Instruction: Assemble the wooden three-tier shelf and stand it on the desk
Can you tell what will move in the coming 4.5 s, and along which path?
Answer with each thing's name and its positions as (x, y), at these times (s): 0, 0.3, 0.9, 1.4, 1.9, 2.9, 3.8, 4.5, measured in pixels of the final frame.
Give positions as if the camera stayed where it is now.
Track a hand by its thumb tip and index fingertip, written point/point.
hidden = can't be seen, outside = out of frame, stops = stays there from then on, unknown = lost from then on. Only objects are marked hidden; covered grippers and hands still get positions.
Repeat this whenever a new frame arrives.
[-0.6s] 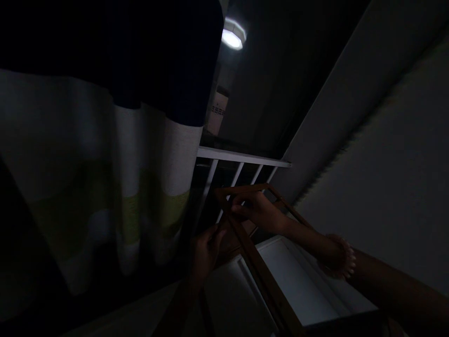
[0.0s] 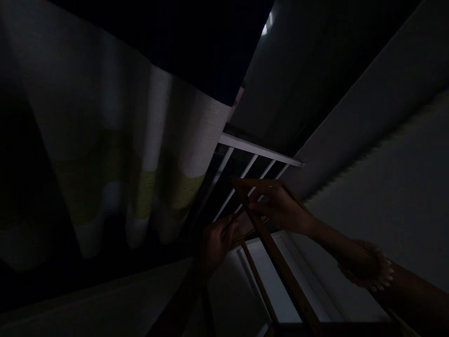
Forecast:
wooden three-tier shelf: (263, 276) (260, 279) (255, 274) (261, 279) (259, 280) (261, 281) (262, 281) outside
left hand: (236, 223)/(239, 219) (235, 225)/(241, 221) (244, 220)/(252, 210) (246, 225)/(254, 214) (246, 225)/(255, 216) (247, 226)/(255, 215) (248, 224)/(254, 214) (282, 209)/(286, 197)
right hand: (248, 205)/(250, 207) (254, 205)/(255, 206) (262, 207)/(262, 207) (261, 208)/(263, 208) (257, 207)/(260, 206) (256, 213)/(258, 217) (262, 212)/(249, 209) (297, 182)/(299, 166)

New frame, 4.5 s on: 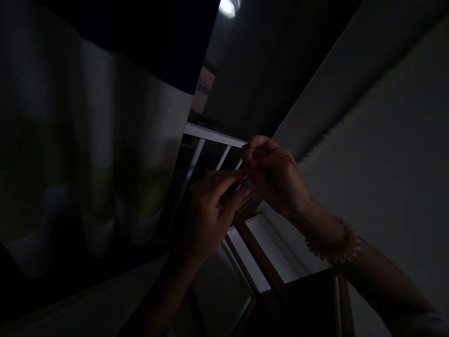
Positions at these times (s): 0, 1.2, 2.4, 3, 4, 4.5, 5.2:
wooden three-tier shelf: (270, 281) (288, 299) (297, 305) stops
left hand: (244, 190)/(248, 180) (220, 192)/(227, 189) (230, 188)/(231, 186) (231, 187)/(231, 186) (228, 186)/(229, 189) stops
right hand: (254, 166)/(253, 150) (239, 189)/(234, 185) (232, 183)/(227, 183) (235, 179)/(236, 179) (236, 180)/(230, 181) (238, 186)/(234, 188) (227, 178)/(222, 178)

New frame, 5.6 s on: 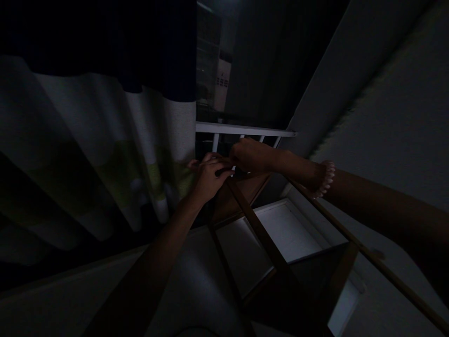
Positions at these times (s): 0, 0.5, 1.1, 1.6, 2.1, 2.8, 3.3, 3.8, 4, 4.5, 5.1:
wooden three-tier shelf: (282, 257) (282, 257) (278, 252) (276, 254) (276, 254) (277, 255) (278, 255) (276, 256) (278, 258) (282, 254) (277, 249)
left hand: (233, 170)/(234, 168) (228, 168)/(230, 172) (227, 169)/(230, 171) (228, 169)/(230, 168) (229, 170)/(229, 172) (228, 169)/(228, 170) (226, 169)/(227, 168) (223, 171)/(225, 166) (223, 169)/(227, 167) (227, 170)/(231, 173) (228, 173)/(229, 176)
right hand: (231, 165)/(232, 161) (229, 166)/(229, 170) (227, 168)/(223, 165) (227, 171)/(231, 165) (230, 168)/(223, 167) (231, 167)/(227, 166) (227, 170)/(223, 168) (223, 166)/(222, 163) (222, 165)/(224, 161) (229, 169)/(217, 167) (229, 171)/(217, 170)

